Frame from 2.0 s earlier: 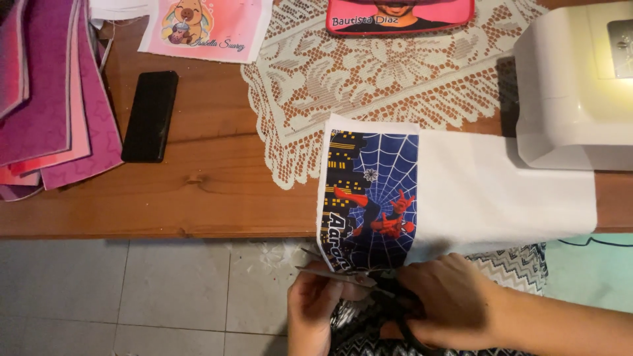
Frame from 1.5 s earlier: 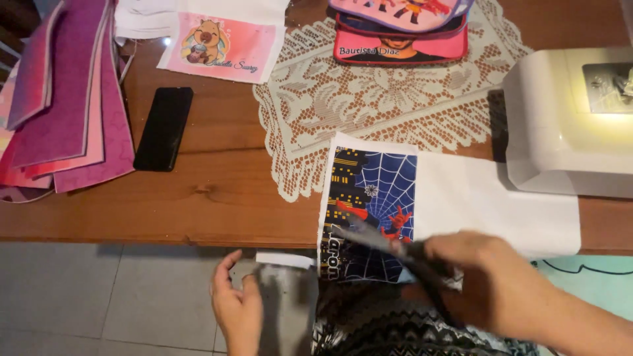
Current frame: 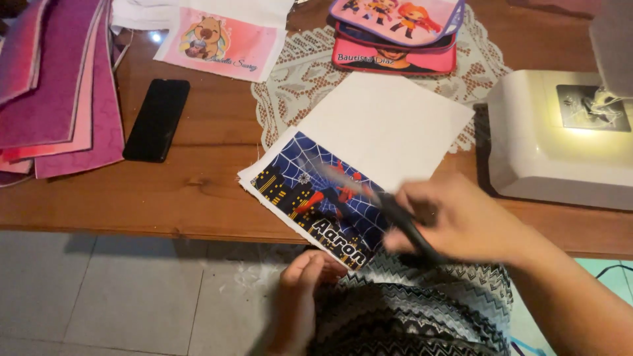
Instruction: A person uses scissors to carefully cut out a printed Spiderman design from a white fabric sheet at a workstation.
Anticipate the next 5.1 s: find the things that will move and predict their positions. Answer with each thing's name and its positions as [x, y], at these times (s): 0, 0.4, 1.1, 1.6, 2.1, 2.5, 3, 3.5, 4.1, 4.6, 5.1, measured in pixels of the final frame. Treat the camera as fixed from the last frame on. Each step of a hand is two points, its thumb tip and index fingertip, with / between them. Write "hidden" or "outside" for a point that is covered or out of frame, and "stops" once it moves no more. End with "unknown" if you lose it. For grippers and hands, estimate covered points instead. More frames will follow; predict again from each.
black-handled scissors: [384, 205] [425, 306] [397, 299] [390, 298] [397, 300] [395, 297] [389, 294] [389, 297] [383, 291] stops
white fabric with Spiderman print: [356, 168] [358, 166] [361, 166] [362, 166] [363, 167] [364, 167] [366, 168] [369, 168] [373, 168] stops
left hand: [319, 260]/[341, 268] [341, 265]/[348, 274] [347, 269]/[350, 275] [351, 271]/[348, 279] [353, 273]/[350, 284] [357, 278]/[357, 282] [365, 283]/[361, 294] [340, 273]/[335, 280] [340, 278]/[342, 277] [342, 282]/[342, 279] [328, 265]/[331, 251]
right hand: [385, 248]/[413, 235] [442, 343]/[455, 335] [402, 334]/[423, 324] [394, 331]/[418, 324] [403, 334]/[438, 330] [400, 331]/[437, 325] [390, 326]/[427, 320] [392, 333]/[427, 322] [390, 328]/[421, 318] [382, 329]/[407, 311] [387, 329]/[411, 317]

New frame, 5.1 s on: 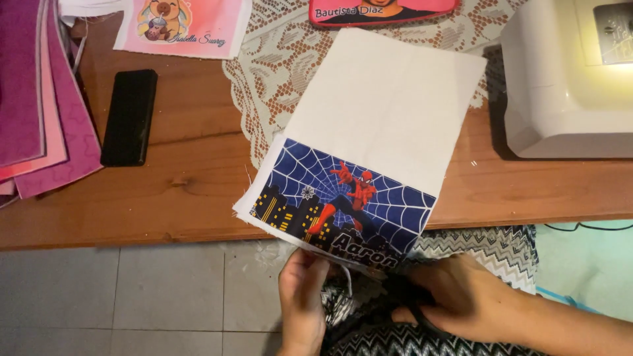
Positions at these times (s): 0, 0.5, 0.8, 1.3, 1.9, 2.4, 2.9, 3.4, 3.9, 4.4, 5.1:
black-handled scissors: [386, 280] [383, 280] [385, 282] [378, 280] [373, 276] [366, 274] stops
white fabric with Spiderman print: [369, 149] [372, 152] [372, 154] [371, 155] [372, 157] [372, 158] [372, 159] [373, 159] [375, 161] [377, 163] [380, 164]
long thin white fabric strip: [347, 280] [355, 284] [361, 280] hidden hidden hidden [339, 275] hidden hidden hidden hidden
left hand: [327, 257]/[330, 241] [333, 269]/[332, 263] [336, 262]/[335, 241] [320, 263]/[327, 250] [320, 257]/[326, 248] [325, 262]/[330, 256] [311, 258]/[311, 256] [309, 262]/[313, 261] [315, 266]/[317, 262] [304, 267]/[302, 247] [312, 267]/[313, 260]
right hand: [396, 317]/[421, 302] [393, 319]/[427, 303] [393, 320]/[434, 302] [390, 316]/[429, 298] [384, 313]/[416, 298] [377, 314]/[397, 295] [375, 319]/[411, 295] [375, 318]/[396, 300] [374, 318]/[407, 298] [376, 318]/[398, 293] [375, 321]/[400, 298]

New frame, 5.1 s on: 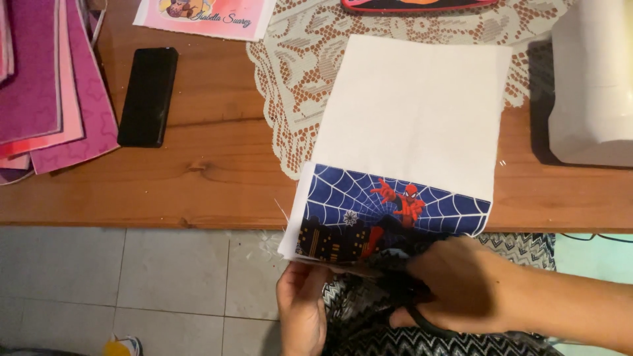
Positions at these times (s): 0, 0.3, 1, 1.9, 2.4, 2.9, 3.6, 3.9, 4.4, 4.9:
black-handled scissors: [382, 277] [380, 275] [381, 276] [383, 277] [384, 277] [386, 280] [384, 280] [383, 280] [376, 278] [387, 293]
white fabric with Spiderman print: [405, 161] [407, 162] [413, 163] [422, 164] [422, 163] [425, 166] [425, 168] [424, 170] [421, 170] [413, 166]
long thin white fabric strip: hidden hidden hidden [347, 278] [348, 278] [348, 278] [351, 278] [354, 278] [342, 270] [284, 254]
left hand: [328, 263]/[329, 255] [326, 264]/[325, 252] [323, 257]/[329, 248] [338, 263]/[341, 254] [321, 252]/[339, 243] [334, 257]/[342, 250] [340, 261]/[347, 261] [340, 263]/[343, 267] [346, 271]/[346, 267] [286, 259]/[281, 244]
right hand: [393, 323]/[420, 301] [393, 318]/[418, 294] [391, 322]/[428, 298] [389, 324]/[423, 299] [390, 319]/[415, 293] [392, 327]/[423, 301] [388, 328]/[401, 306] [389, 321]/[396, 289] [385, 315]/[403, 290] [416, 319]/[417, 299]

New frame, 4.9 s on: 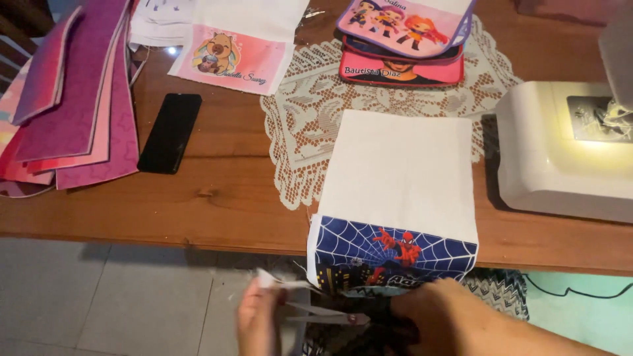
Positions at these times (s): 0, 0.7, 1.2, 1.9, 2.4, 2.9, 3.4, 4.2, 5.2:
black-handled scissors: [372, 320] [308, 147] [291, 134] [428, 323] [406, 309] [416, 318] [427, 319] [418, 314] [410, 310]
white fabric with Spiderman print: [398, 206] [351, 189] [338, 179] [348, 178] [349, 178] [350, 179] [354, 183] [356, 195] [366, 194]
left hand: [278, 287]/[275, 273] [331, 272]/[342, 264] [336, 266]/[352, 266] [354, 281]/[352, 289] [355, 284]/[352, 289] [363, 288]/[366, 283] [377, 293]/[378, 290] [383, 303]/[384, 306] [382, 283]/[388, 295]
right hand: [397, 345]/[399, 328] [330, 156]/[339, 136] [321, 156]/[321, 142] outside/[453, 347] [407, 345]/[430, 329] [419, 354]/[449, 345] outside outside/[462, 347] [421, 352]/[450, 339]

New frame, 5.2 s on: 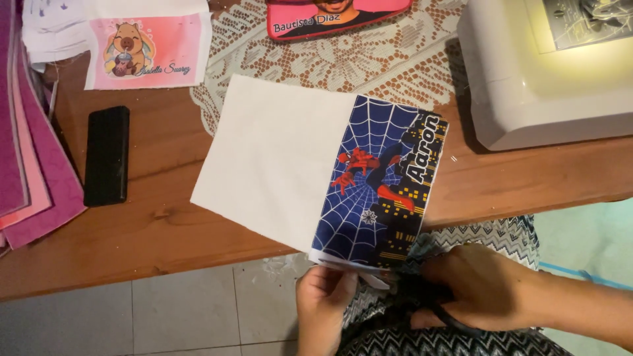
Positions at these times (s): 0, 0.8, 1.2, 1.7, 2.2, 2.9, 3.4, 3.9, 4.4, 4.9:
black-handled scissors: [398, 281] [398, 281] [401, 284] [399, 283] [395, 283] [394, 285] [396, 285] [392, 285] [383, 284] [375, 288]
white fabric with Spiderman print: [321, 174] [324, 178] [327, 180] [327, 181] [333, 183] [334, 187] [334, 188] [338, 189] [344, 188] [352, 189]
left hand: [359, 265]/[368, 274] [359, 277]/[356, 264] [340, 272]/[341, 253] [341, 267]/[343, 271] [349, 272]/[356, 277] [339, 271]/[344, 277] [341, 273]/[348, 283] [350, 275]/[354, 275] [358, 282]/[363, 270] [364, 280]/[362, 281]
right hand: [413, 323]/[444, 301] [410, 321]/[437, 301] [412, 330]/[449, 306] [408, 326]/[433, 298] [404, 330]/[445, 303] [405, 331]/[439, 306] [407, 327]/[444, 307] [404, 328]/[441, 305] [398, 332]/[438, 304] [392, 334]/[434, 304]

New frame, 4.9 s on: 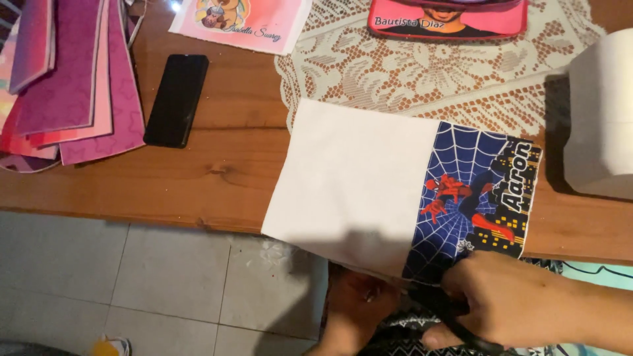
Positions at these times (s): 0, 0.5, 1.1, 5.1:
black-handled scissors: [417, 293] [413, 289] [408, 286] [331, 272]
left hand: [394, 285]/[392, 285] [396, 290]/[383, 297] [416, 286]/[413, 273] unknown
right hand: [427, 342]/[479, 322] [418, 337]/[467, 314] [414, 329]/[458, 310] [362, 283]/[379, 295]

